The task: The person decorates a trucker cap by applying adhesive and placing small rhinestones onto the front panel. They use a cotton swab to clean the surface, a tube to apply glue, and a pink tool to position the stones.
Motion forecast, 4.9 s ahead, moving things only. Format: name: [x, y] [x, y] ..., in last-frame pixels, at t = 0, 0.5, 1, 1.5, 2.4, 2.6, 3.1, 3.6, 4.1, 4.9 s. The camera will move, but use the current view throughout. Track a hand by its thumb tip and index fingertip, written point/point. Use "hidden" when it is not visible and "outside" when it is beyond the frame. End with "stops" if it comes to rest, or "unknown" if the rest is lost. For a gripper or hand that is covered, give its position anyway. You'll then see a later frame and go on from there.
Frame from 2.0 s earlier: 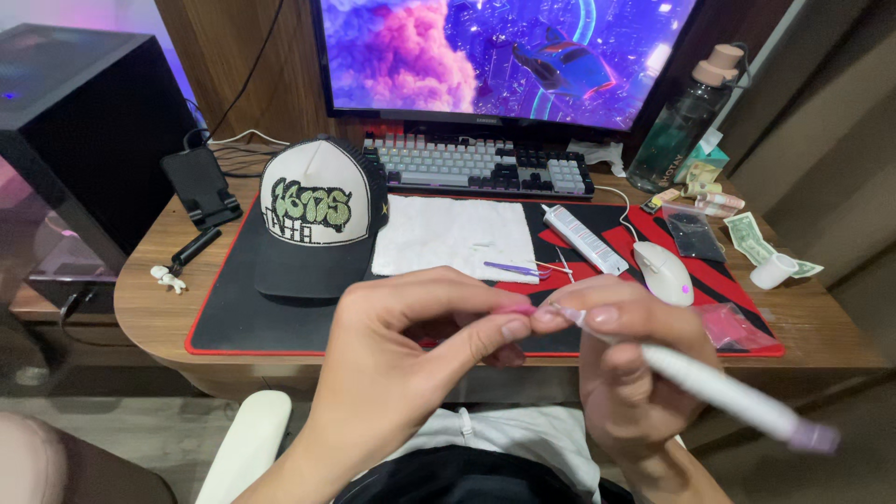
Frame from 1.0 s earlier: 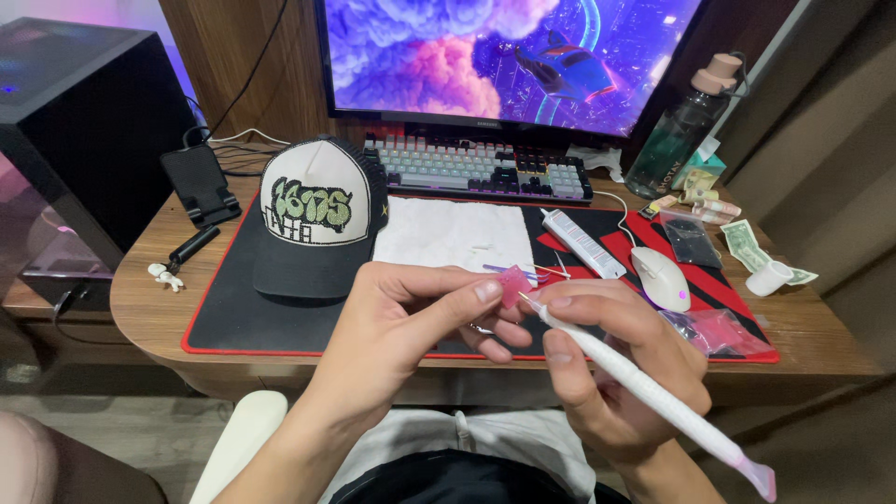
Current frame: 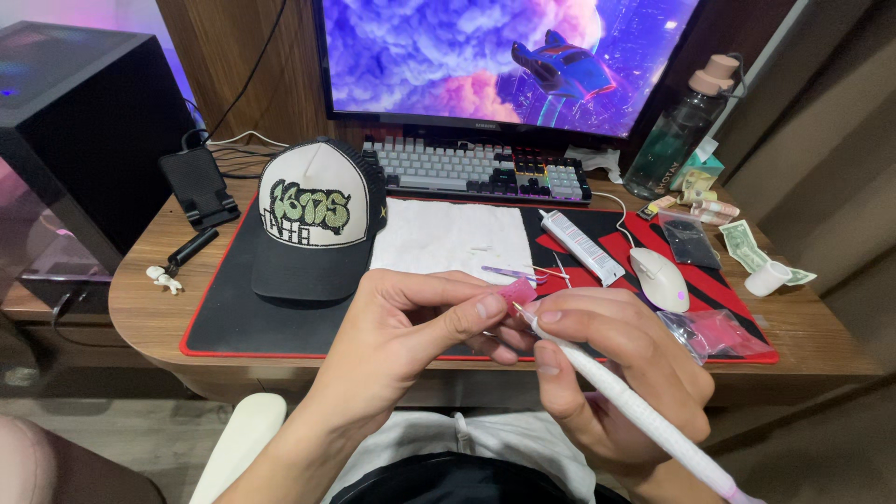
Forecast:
small pink wax square: [517, 293] [517, 291] [512, 283] [506, 278] [498, 275] [496, 272] [492, 268] [490, 268] [498, 284] [506, 302]
white rhinestone picker pen: [630, 403] [631, 403] [607, 399] [586, 398] [599, 358] [575, 378] [556, 380] [597, 281] [572, 271] [563, 288]
left hand: [500, 306]/[520, 314] [503, 310]/[522, 308] [497, 307]/[511, 305] [492, 299]/[508, 293] [489, 292]/[501, 288] [483, 287]/[500, 286] [482, 285]/[495, 281] [481, 277]/[499, 287] [485, 287]/[513, 301] [492, 312]/[520, 323]
right hand: [552, 336]/[549, 321] [548, 332]/[546, 316] [522, 325]/[527, 305] [508, 319]/[512, 302] [516, 304]/[516, 291] [499, 310]/[504, 296] [493, 303]/[498, 292] [523, 271]/[516, 265] [542, 268]/[522, 277] [557, 291]/[535, 288]

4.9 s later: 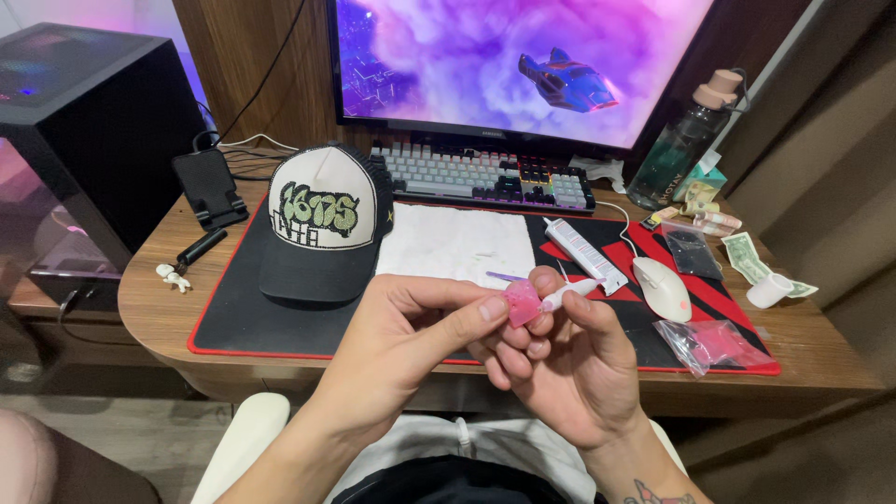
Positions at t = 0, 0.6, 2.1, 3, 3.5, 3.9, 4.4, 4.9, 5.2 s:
black and white trucker cap: [323, 221] [323, 221] [336, 188] [351, 158] [434, 173] [436, 178] [452, 185] [451, 197] [441, 202]
small pink wax square: [521, 302] [252, 295] [249, 312] stops
white rhinestone picker pen: [571, 293] [599, 274] [626, 264] [623, 264] [645, 266] [641, 265] [626, 263] [610, 265] [600, 273]
left hand: [504, 313]/[531, 325] [246, 289]/[243, 314] [288, 233]/[280, 208] [337, 222]/[335, 184] [431, 271]/[411, 217] [428, 259]/[417, 218] [416, 241]/[424, 224] [412, 249]/[423, 214] [383, 289]/[435, 224]
right hand: [566, 296]/[543, 293] [587, 278]/[573, 275] [603, 254]/[593, 256] [593, 255]/[581, 258] [604, 255]/[596, 244] [596, 257]/[584, 247] [583, 252]/[572, 246] [580, 257]/[569, 246] [563, 266]/[553, 258]

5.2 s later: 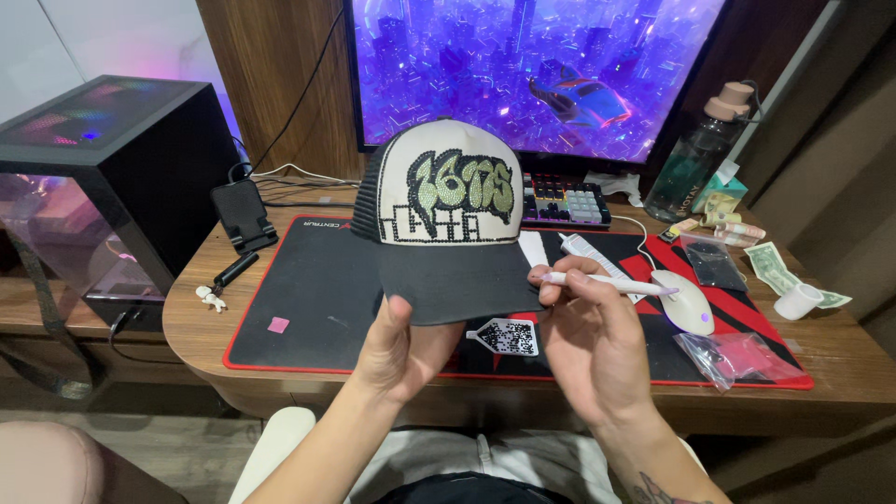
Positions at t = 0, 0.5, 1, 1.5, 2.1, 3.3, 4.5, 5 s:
black and white trucker cap: [451, 220] [449, 217] [449, 213] [452, 212] [452, 212] [355, 166] [495, 230] [492, 230]
white rhinestone picker pen: [606, 283] [596, 293] [591, 290] [591, 290] [589, 288] [497, 302] hidden hidden
white glue tube: [588, 253] [588, 253] [588, 253] [588, 253] [588, 253] [588, 253] [595, 262] [641, 222]
left hand: [398, 301]/[447, 240] [476, 319]/[469, 257] [466, 318]/[458, 237] [457, 304]/[460, 244] [457, 305]/[456, 247] [379, 239]/[354, 187] [471, 322]/[467, 258] [469, 324]/[468, 262]
right hand: [570, 277]/[560, 269] [558, 287]/[549, 284] [559, 288]/[545, 281] [557, 289]/[544, 283] [560, 287]/[547, 280] [513, 312]/[513, 301] [594, 272]/[602, 251] [636, 239]/[647, 209]

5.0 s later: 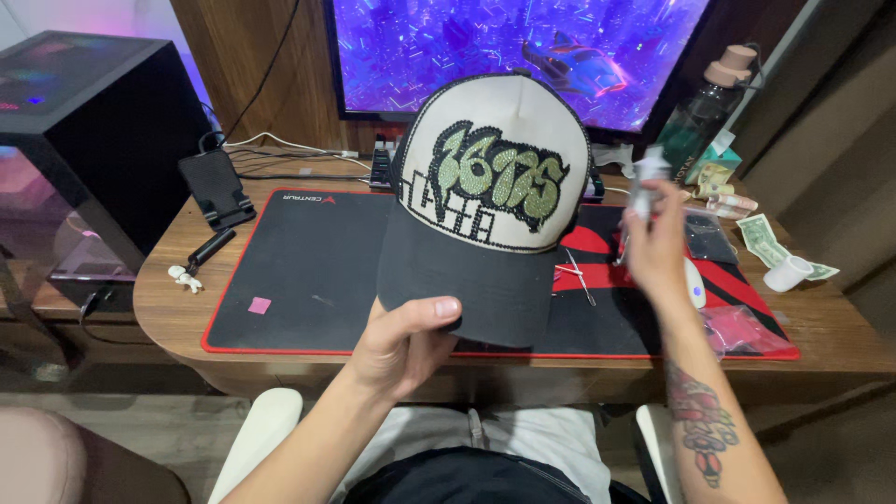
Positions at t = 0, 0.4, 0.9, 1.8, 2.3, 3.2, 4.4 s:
black and white trucker cap: [484, 206] [449, 198] [466, 202] [500, 220] [524, 237] [547, 257] [547, 257]
white glue tube: [644, 196] [692, 176] [832, 184] [783, 325] [782, 387] [753, 417] [753, 420]
left hand: [461, 307]/[459, 240] [470, 301]/[455, 230] [473, 318]/[462, 236] [495, 366]/[496, 281] [538, 418]/[559, 307] [544, 462]/[562, 325] [540, 462]/[556, 322]
right hand: [631, 212]/[643, 180] [706, 227]/[733, 131] [852, 201]/[813, 132] [653, 302]/[665, 242] [609, 343]/[667, 279] [619, 385]/[683, 315] [619, 382]/[680, 314]

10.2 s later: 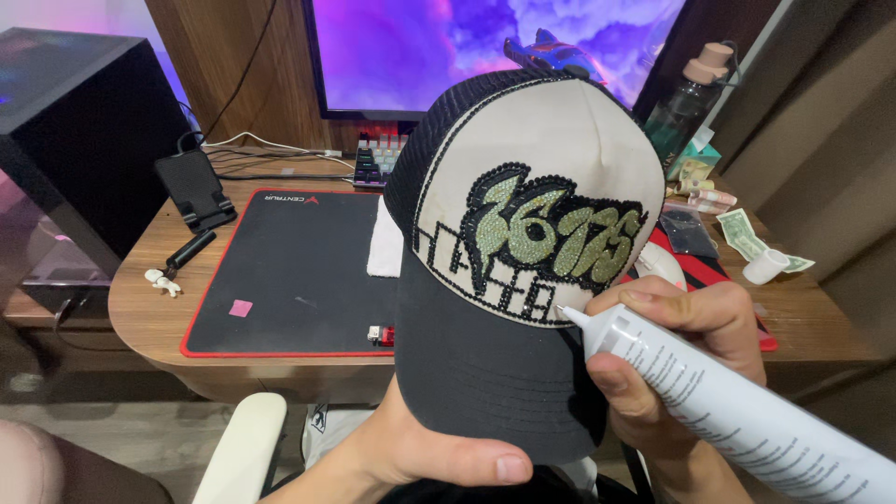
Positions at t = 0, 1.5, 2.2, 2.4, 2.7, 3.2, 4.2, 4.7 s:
left hand: [517, 465]/[535, 327] [519, 467]/[547, 322] [517, 467]/[549, 324] [516, 471]/[543, 329] [518, 472]/[544, 323] [518, 471]/[546, 325] [519, 471]/[555, 324] [519, 469]/[543, 323]
right hand: [598, 366]/[647, 311] [593, 367]/[646, 319] [594, 370]/[645, 321] [593, 369]/[644, 324] [592, 370]/[637, 324] [592, 369]/[638, 327] [592, 372]/[641, 327] [595, 367]/[647, 315]

